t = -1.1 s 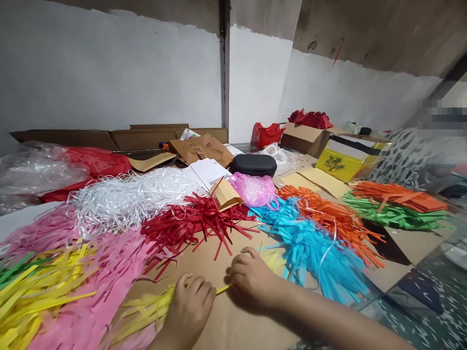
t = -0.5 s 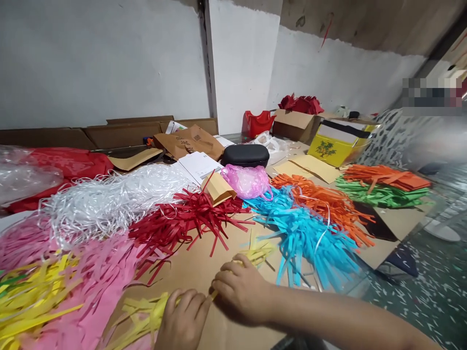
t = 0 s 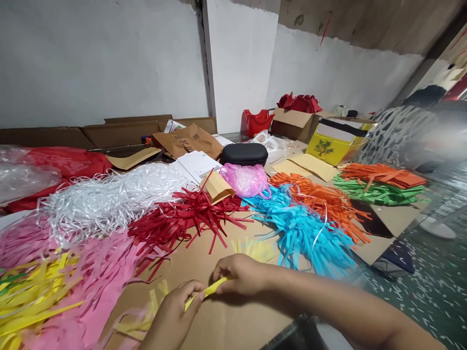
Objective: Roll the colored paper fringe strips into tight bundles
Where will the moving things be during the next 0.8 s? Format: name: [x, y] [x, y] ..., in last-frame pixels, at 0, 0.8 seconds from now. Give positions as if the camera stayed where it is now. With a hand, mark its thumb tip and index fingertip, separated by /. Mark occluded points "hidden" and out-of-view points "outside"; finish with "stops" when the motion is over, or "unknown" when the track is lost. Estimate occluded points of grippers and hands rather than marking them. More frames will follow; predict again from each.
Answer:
yellow paper fringe strip: [210, 290] [218, 302]
left hand: [203, 288]/[204, 299] [200, 315]/[202, 320]
right hand: [215, 290]/[213, 283] [233, 292]/[235, 293]

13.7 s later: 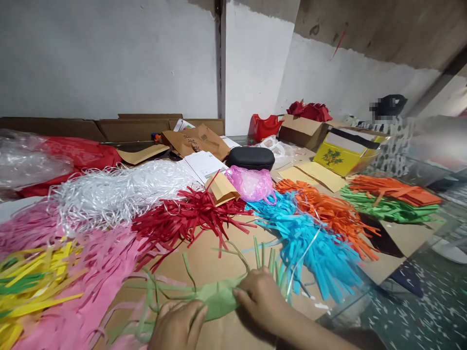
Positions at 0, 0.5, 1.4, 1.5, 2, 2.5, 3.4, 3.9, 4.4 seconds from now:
light green paper fringe strip: [219, 297] [220, 296] [220, 290] [218, 287] [218, 287] [224, 280] [218, 283] [224, 277] [218, 283]
left hand: [200, 301]/[202, 308] [200, 292]/[201, 299] [203, 297]/[210, 302] [202, 294]/[206, 302] [200, 286]/[204, 288] [211, 292]/[213, 290] [200, 282]/[202, 286] [211, 283]/[214, 288] [203, 289]/[202, 292]
right hand: [238, 291]/[245, 302] [238, 285]/[241, 293] [231, 291]/[233, 294] [232, 284]/[237, 290] [234, 281]/[237, 276] [234, 276]/[231, 270] [235, 277]/[237, 273] [230, 275]/[231, 272] [234, 273]/[234, 274]

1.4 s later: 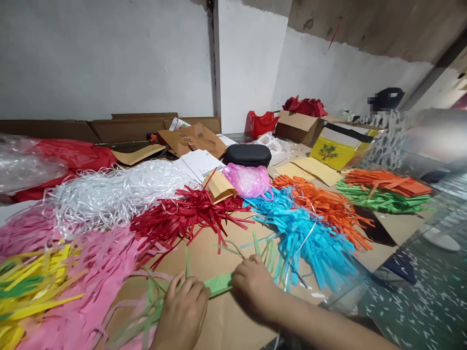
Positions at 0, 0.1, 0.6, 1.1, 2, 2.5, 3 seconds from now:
light green paper fringe strip: [219, 285] [217, 283] [217, 282] [223, 276] [217, 279] [223, 272] [217, 279]
left hand: [202, 292]/[209, 297] [202, 289]/[206, 297] [200, 282]/[204, 284] [210, 288]/[213, 286] [199, 278]/[202, 282] [210, 279]/[213, 283] [202, 285]/[201, 288]
right hand: [230, 286]/[233, 288] [232, 280]/[236, 285] [233, 276]/[236, 271] [233, 271]/[230, 265] [234, 272]/[236, 268] [229, 271]/[230, 267] [233, 269]/[233, 269]

